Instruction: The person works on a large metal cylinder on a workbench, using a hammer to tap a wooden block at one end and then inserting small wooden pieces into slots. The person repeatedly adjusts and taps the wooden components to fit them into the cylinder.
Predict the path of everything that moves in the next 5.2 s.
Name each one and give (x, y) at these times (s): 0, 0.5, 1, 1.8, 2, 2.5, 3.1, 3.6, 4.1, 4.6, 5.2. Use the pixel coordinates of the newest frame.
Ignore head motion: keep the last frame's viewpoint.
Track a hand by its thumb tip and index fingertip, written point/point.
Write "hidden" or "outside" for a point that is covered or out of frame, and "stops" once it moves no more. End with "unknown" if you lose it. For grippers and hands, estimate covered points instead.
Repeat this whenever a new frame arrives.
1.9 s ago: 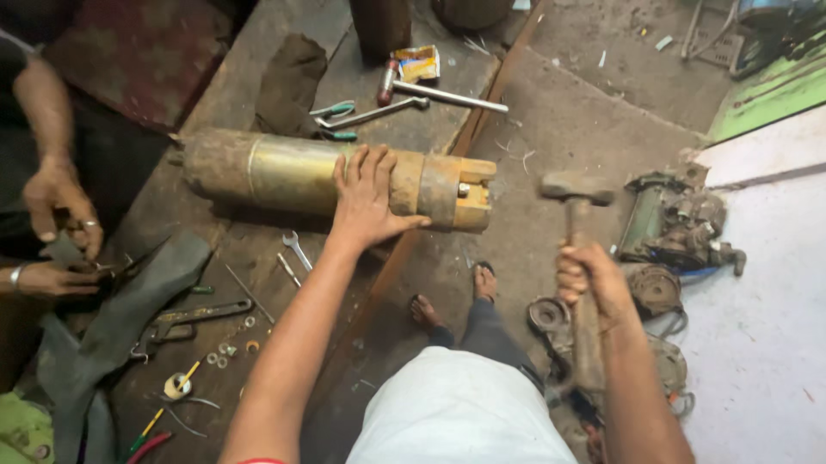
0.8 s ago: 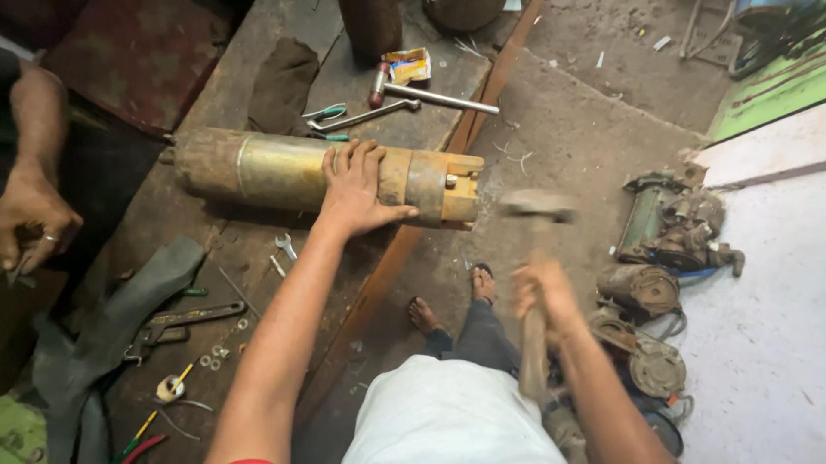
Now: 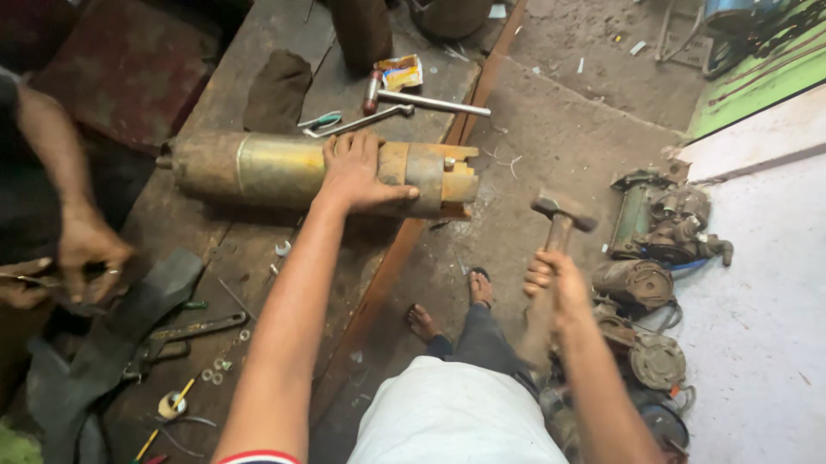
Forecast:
wooden-handled hammer: (551, 264) (519, 265) (499, 238) (448, 117) (389, 93) (362, 98) (371, 102) stops
left hand: (415, 195)/(376, 137) (413, 198)/(379, 137) (408, 198)/(376, 137) (389, 249)/(364, 236) (402, 269)/(381, 263) (419, 280)/(402, 277) (406, 259)/(392, 251) (391, 279)/(380, 271) (387, 278)/(376, 269) (417, 256)/(411, 248) (455, 225)/(449, 215)
right hand: (537, 253)/(536, 254) (511, 272)/(513, 267) (489, 229)/(493, 232) (437, 124)/(431, 105) (369, 109)/(356, 82) (399, 104)/(383, 87) (468, 159)/(457, 146) (449, 162)/(442, 149) (444, 158)/(439, 143) (441, 181)/(441, 169) (437, 169)/(438, 156)

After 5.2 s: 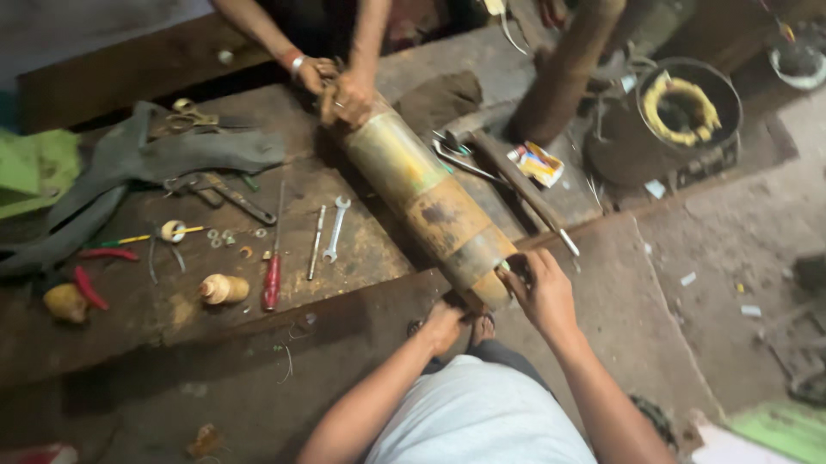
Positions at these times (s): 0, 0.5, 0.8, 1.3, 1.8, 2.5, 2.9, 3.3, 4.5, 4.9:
small brass nut: (502, 268) (504, 266) (498, 268) (498, 268) (498, 267) (499, 260) (489, 260) stops
left hand: (470, 305)/(474, 293) (474, 291)/(477, 282) (471, 287)/(474, 280) (473, 294)/(476, 283) (484, 296)/(481, 282) (477, 288)/(475, 281) (464, 280)/(468, 276) stops
right hand: (503, 270)/(512, 262) (506, 273)/(517, 269) (502, 277)/(514, 267) (501, 276)/(516, 271) (496, 273)/(513, 269) (500, 268)/(512, 263) (492, 264)/(499, 259) (487, 263)/(498, 260) stops

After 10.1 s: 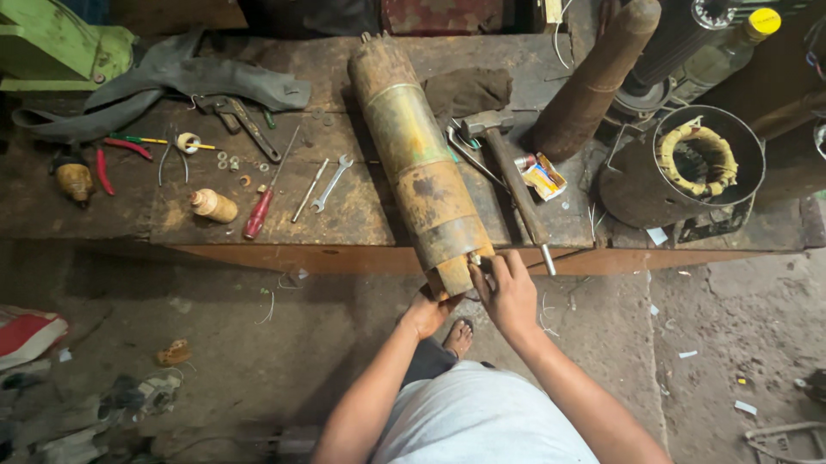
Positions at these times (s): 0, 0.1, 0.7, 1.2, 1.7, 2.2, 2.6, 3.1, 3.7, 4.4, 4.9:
small brass nut: (475, 259) (476, 261) hidden hidden (366, 191) stops
left hand: (448, 281)/(454, 274) (448, 280)/(456, 274) (410, 261)/(413, 263) (369, 187)/(371, 183) (338, 116)/(337, 98) (407, 169)/(407, 163) (469, 250)/(466, 231) (470, 252)/(470, 245) (459, 248)/(457, 246) (465, 248)/(462, 248) (457, 246)/(456, 242)
right hand: (474, 270)/(487, 264) (475, 270)/(490, 266) (425, 287)/(426, 249) (466, 242)/(472, 227) (487, 243)/(494, 236) (487, 239)/(494, 227) (480, 261)/(482, 255) (478, 262)/(483, 256) (487, 262)/(487, 247) (486, 256)/(493, 247) (482, 248)/(487, 242)

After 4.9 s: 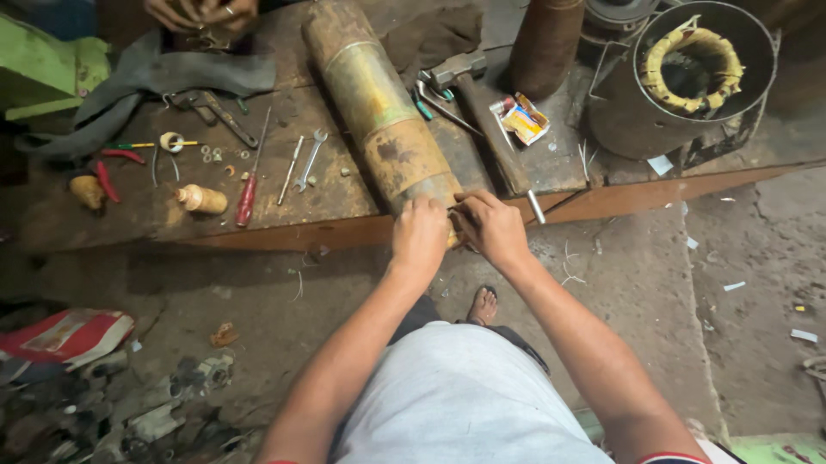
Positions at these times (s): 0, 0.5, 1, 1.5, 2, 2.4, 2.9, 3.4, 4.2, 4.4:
left hand: (435, 216)/(433, 212) (442, 219)/(432, 213) (443, 221)/(435, 215) (442, 215)/(430, 199) (449, 219)/(433, 201) (363, 207)/(358, 199) (307, 109)/(305, 105) (325, 136)/(323, 130) (408, 240)/(391, 235) (409, 235)/(392, 233)
right hand: (457, 216)/(461, 208) (457, 219)/(456, 206) (455, 220)/(460, 210) (454, 217)/(460, 211) (457, 215)/(463, 198) (449, 222)/(453, 202) (404, 214)/(407, 203) (414, 225)/(417, 214) (409, 246)/(406, 236) (400, 241)/(393, 227)

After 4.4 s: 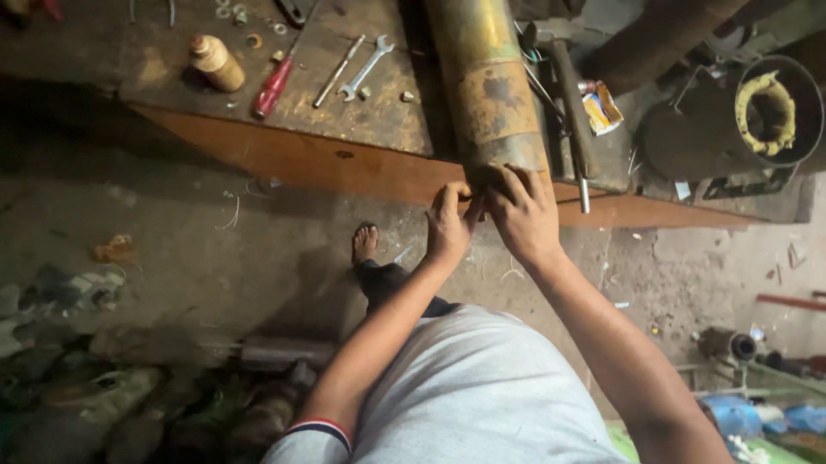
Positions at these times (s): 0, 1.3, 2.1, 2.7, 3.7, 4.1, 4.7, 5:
large rusty metal cylinder: (490, 64) (490, 64) (473, 85) (449, 82) (447, 69) (447, 68) (462, 75) (447, 70)
left hand: (480, 201)/(467, 193) (481, 207)/(465, 192) (530, 208)/(459, 193) (470, 195)/(436, 187) (430, 166)/(422, 170) outside (343, 1)/outside outside
right hand: (490, 205)/(488, 188) (490, 208)/(484, 186) (560, 201)/(522, 217) (521, 199)/(491, 213) (539, 167)/(552, 168) (550, 156)/(552, 176) (575, 161)/(560, 179) (559, 160)/(553, 174)

